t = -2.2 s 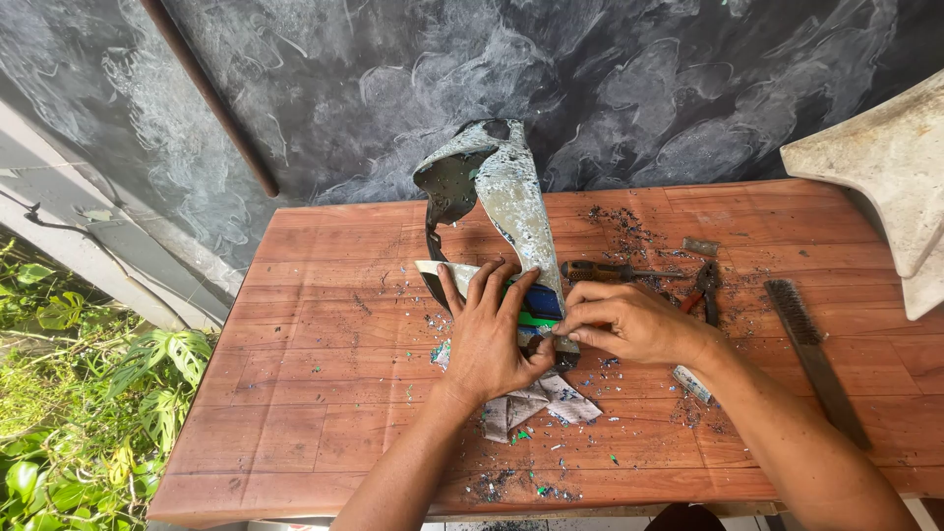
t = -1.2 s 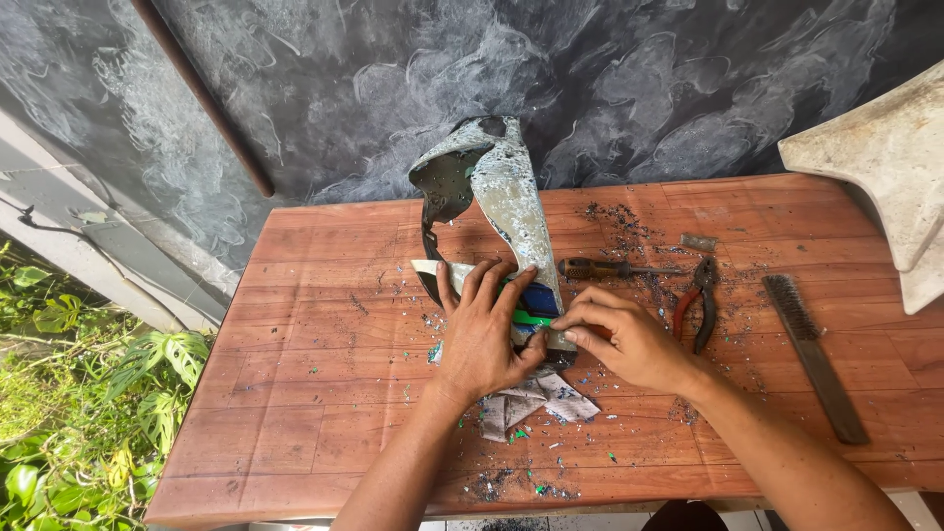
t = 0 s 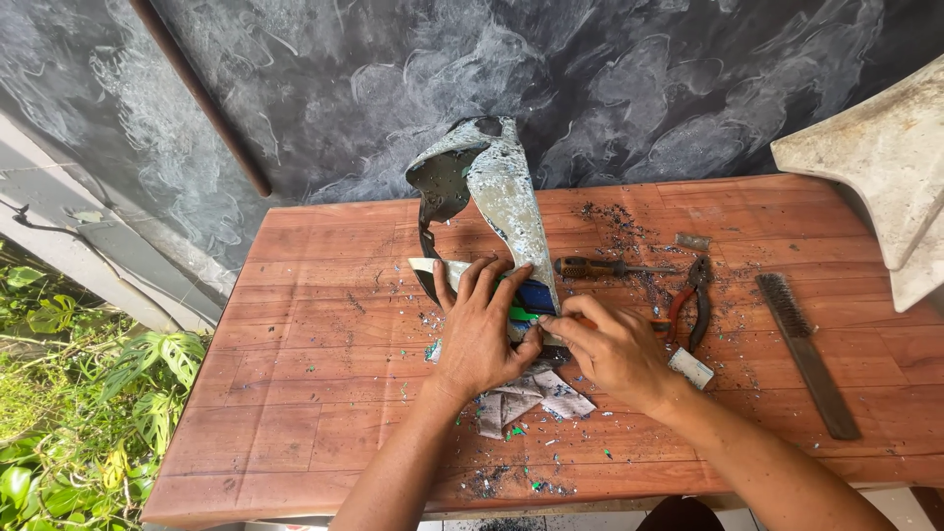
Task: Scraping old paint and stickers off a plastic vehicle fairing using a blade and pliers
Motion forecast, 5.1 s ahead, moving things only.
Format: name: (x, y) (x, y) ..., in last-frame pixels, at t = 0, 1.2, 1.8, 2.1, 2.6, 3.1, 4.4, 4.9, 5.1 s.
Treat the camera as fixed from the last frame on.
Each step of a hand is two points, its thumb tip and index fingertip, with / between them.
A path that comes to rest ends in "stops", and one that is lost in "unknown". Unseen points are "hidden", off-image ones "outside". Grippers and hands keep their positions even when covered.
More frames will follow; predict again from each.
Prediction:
left hand: (538, 333)/(530, 269) (542, 368)/(542, 292) (537, 370)/(546, 310) stops
right hand: (563, 331)/(552, 332) (591, 318)/(569, 301) (566, 324)/(560, 316) (545, 333)/(539, 329) (541, 335)/(537, 331) (542, 337)/(536, 334) stops

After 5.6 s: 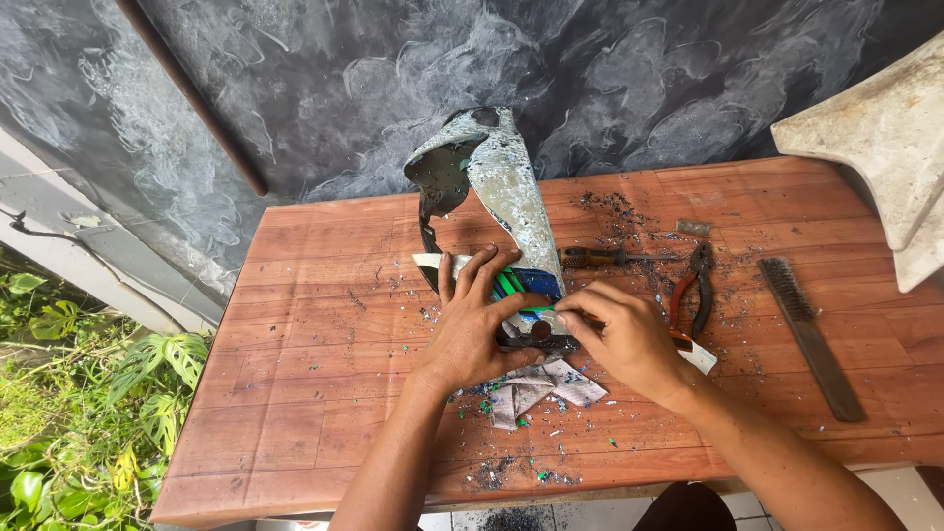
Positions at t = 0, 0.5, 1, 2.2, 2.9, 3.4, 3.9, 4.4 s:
orange-handled craft blade with white tag: (588, 320) (588, 327) (588, 326) (591, 328) (591, 330) (593, 331) (590, 330) (600, 302)
left hand: (543, 361)/(545, 302) (545, 359)/(545, 307) (547, 357)/(539, 316) (545, 359)/(540, 312) (545, 358)/(540, 311) (546, 361)/(542, 306) (546, 359)/(536, 313) (551, 324)/(522, 262)
right hand: (567, 313)/(561, 307) (561, 318)/(557, 315) (559, 320)/(553, 318) (566, 316)/(556, 316) (557, 321)/(553, 319) (562, 317)/(558, 312) (551, 324)/(547, 321) (596, 300)/(576, 281)

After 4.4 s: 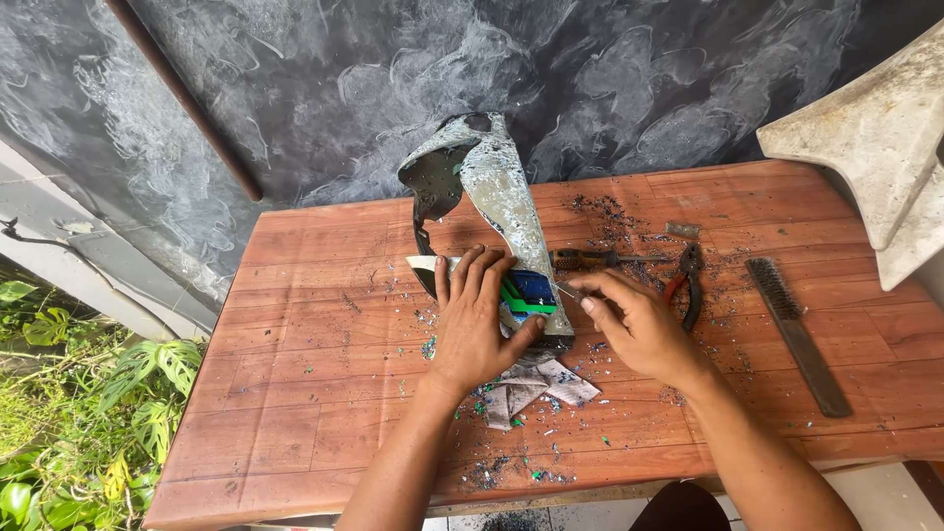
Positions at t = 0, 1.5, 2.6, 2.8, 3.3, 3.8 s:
orange-handled craft blade with white tag: (593, 301) (583, 325) stops
right hand: (588, 299)/(569, 281) (568, 325)/(553, 321) (567, 327)/(554, 324) (570, 327)/(557, 328) (571, 327)/(558, 327) (570, 329)/(546, 317)

